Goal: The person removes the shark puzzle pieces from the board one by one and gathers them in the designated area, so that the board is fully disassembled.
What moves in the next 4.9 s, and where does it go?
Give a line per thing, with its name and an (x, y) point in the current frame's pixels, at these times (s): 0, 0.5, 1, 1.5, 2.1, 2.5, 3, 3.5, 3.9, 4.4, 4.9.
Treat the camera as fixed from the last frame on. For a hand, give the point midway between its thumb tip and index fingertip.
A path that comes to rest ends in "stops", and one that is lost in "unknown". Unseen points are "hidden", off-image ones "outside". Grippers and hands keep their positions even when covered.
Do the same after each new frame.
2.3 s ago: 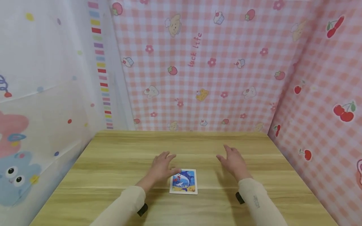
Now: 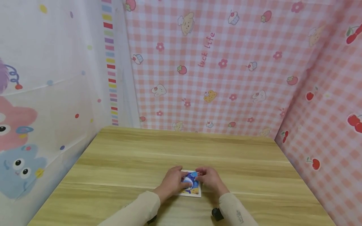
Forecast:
light blue corner puzzle piece: (195, 175) (196, 175) (207, 177) (242, 181) stops
left hand: (189, 176) (189, 176) (190, 176) (189, 176) (189, 176) (185, 172) (181, 173) stops
right hand: (194, 172) (195, 172) (207, 172) (240, 176) (240, 176) (230, 166) (194, 170) (192, 174) (191, 173) (188, 170) (187, 171)

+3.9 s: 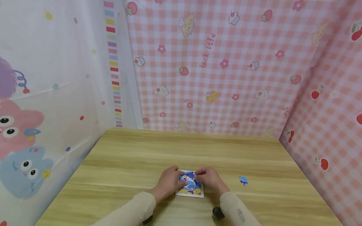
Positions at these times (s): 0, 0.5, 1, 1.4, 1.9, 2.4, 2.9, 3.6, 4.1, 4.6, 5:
dark blue shark fin puzzle piece: (191, 175) (190, 173) (191, 173) (194, 173) (210, 173) (220, 175) (232, 178) stops
right hand: (194, 173) (190, 171) (190, 171) (193, 171) (209, 170) (220, 173) (230, 176) (229, 170) (199, 169) (185, 173) (184, 173)

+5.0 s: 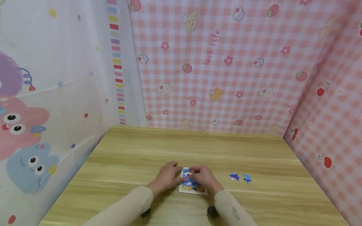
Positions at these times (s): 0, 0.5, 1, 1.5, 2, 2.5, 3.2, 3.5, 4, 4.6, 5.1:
blue and white shark nose puzzle piece: (187, 173) (187, 172) (188, 170) (206, 167) (224, 169) (220, 174) stops
right hand: (188, 170) (187, 168) (189, 167) (206, 163) (223, 166) (220, 171) (212, 168) (202, 175) (201, 178) (199, 178) (207, 179)

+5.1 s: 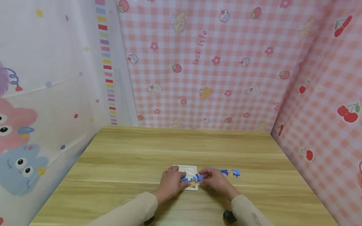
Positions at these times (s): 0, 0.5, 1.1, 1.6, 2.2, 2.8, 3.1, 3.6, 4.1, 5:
blue shark body edge puzzle piece: (199, 178) (225, 184) (238, 182) stops
blue and white shark belly puzzle piece: (186, 179) (186, 179) (186, 179) (186, 179) (186, 179) (184, 178) (184, 177) (195, 175) (224, 181) (225, 182)
left hand: (187, 176) (186, 175) (187, 176) (186, 176) (178, 175) (179, 176) (179, 176) (180, 176) (180, 176) (176, 173)
right hand: (197, 175) (222, 181) (235, 179) (234, 177) (193, 171) (184, 175) (183, 174) (196, 173) (222, 179) (186, 171)

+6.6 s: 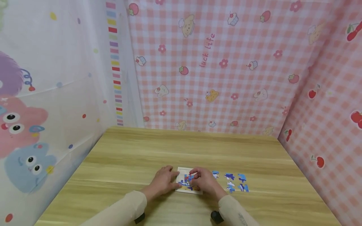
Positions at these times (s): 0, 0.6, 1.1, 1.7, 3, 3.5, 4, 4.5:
blue and red shark mouth puzzle piece: (189, 178) (208, 180) (216, 183) (217, 182) hidden hidden hidden (218, 183)
yellow and blue corner puzzle piece: (197, 188) (197, 188) (197, 188) (197, 188) (196, 187) (198, 184) (208, 187) (222, 189)
right hand: (188, 175) (206, 177) (214, 181) (213, 177) (194, 183) (196, 180) (207, 183) (220, 186)

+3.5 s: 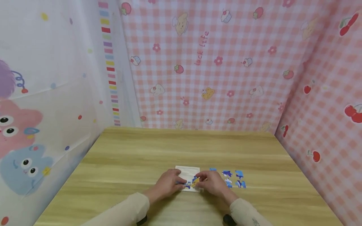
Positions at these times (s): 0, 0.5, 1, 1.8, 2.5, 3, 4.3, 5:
yellow and blue corner puzzle piece: (196, 182) (205, 184) (219, 186) (246, 194) (244, 195) hidden (244, 196) (244, 196)
right hand: (193, 178) (204, 180) (216, 183) (242, 190) (237, 187) (206, 179) (188, 183) (194, 180)

